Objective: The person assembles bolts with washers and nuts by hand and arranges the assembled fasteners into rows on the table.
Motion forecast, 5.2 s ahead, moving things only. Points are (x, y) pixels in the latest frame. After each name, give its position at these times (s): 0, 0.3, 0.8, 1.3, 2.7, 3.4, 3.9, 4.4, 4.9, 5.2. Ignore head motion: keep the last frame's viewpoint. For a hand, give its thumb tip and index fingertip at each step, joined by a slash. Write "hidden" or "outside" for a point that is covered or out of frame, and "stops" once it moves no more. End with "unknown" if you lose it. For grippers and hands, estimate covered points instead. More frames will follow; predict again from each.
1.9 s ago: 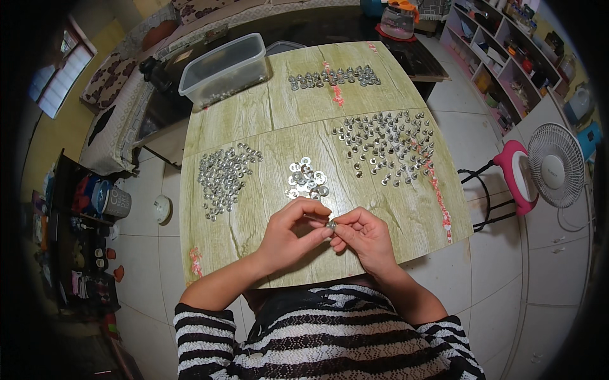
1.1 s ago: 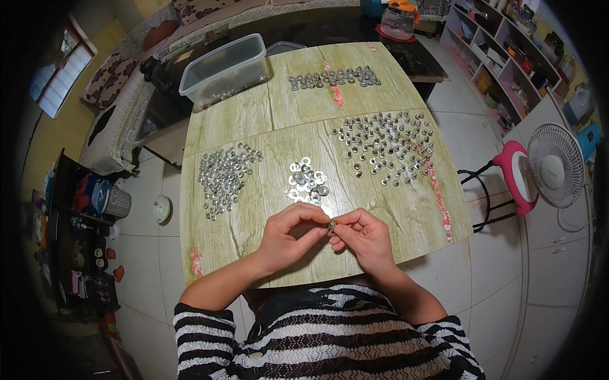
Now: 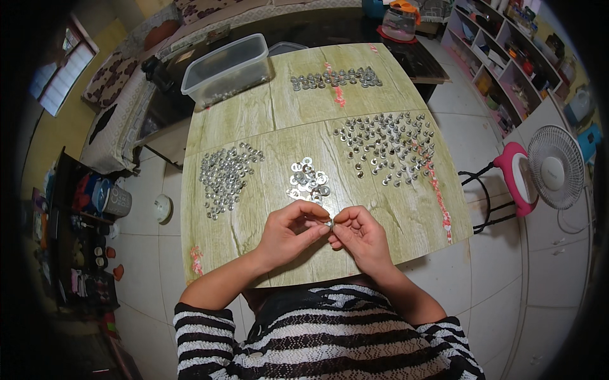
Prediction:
silver bolt with washer and nut: (330, 223) (330, 225) (331, 229) (332, 232) (356, 82) stops
short silver bolt: (397, 183) (397, 183) (397, 183) (397, 183) (397, 183) (397, 183) (397, 183) (400, 183) (347, 231) (343, 234)
left hand: (324, 230)/(322, 214) (324, 230)/(324, 215) (327, 232)/(327, 217) (326, 236)/(327, 220) (349, 86)/(355, 78) (321, 125)/(324, 115) (269, 195)/(269, 184) (255, 204)/(254, 193) (299, 210)/(298, 200) (312, 212)/(309, 202)
right hand: (337, 225)/(335, 223) (337, 224)/(334, 227) (337, 225)/(333, 234) (339, 228)/(334, 240) (365, 241)/(371, 239) (368, 239)/(373, 236) (402, 192)/(407, 185) (402, 186)/(405, 186) (350, 231)/(355, 225) (344, 233)/(351, 229)

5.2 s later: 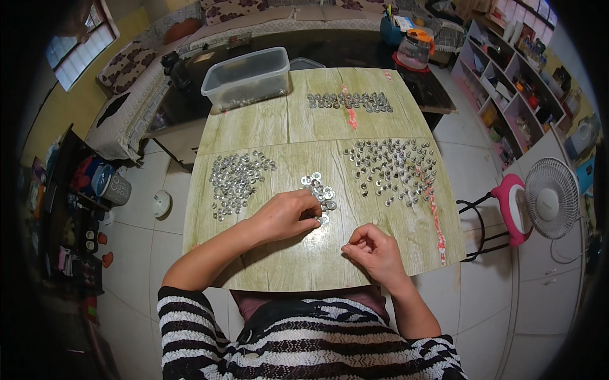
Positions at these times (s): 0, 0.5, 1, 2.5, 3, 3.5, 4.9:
flat silver washer: (319, 219) (337, 235) (346, 238) (346, 238) (343, 240) stops
small silver nut: hidden hidden hidden hidden (258, 175) (329, 233) (337, 238)
left hand: (316, 224)/(314, 215) (330, 235)/(331, 230) (340, 239)/(342, 232) (317, 223)/(319, 214) (260, 182)/(259, 174) (323, 235)/(327, 228) (333, 239)/(335, 230)

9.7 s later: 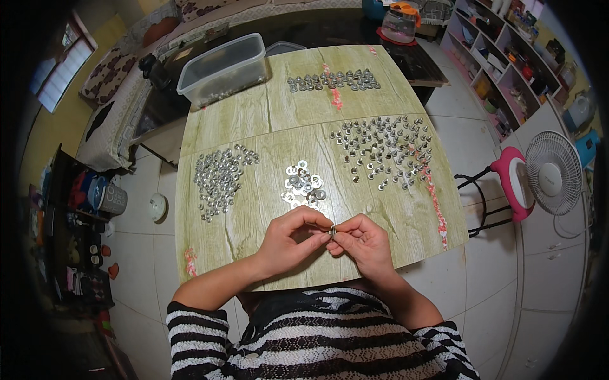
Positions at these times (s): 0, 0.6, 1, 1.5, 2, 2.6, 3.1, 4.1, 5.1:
short silver bolt: hidden (334, 232) (333, 231) (325, 210) (342, 83) (349, 85) stops
flat silver washer: hidden (333, 232) (332, 231) (325, 210) (342, 84) (349, 86) stops
small silver nut: (330, 232) (331, 231) (330, 230) (324, 209) (342, 82) (349, 84) stops
left hand: (324, 236)/(326, 222) (325, 235)/(327, 224) (325, 235)/(325, 226) (320, 212)/(319, 201) (336, 90)/(339, 82) (341, 87)/(348, 79) (342, 87)/(348, 82) (280, 206)/(280, 199) (266, 221)/(266, 212)

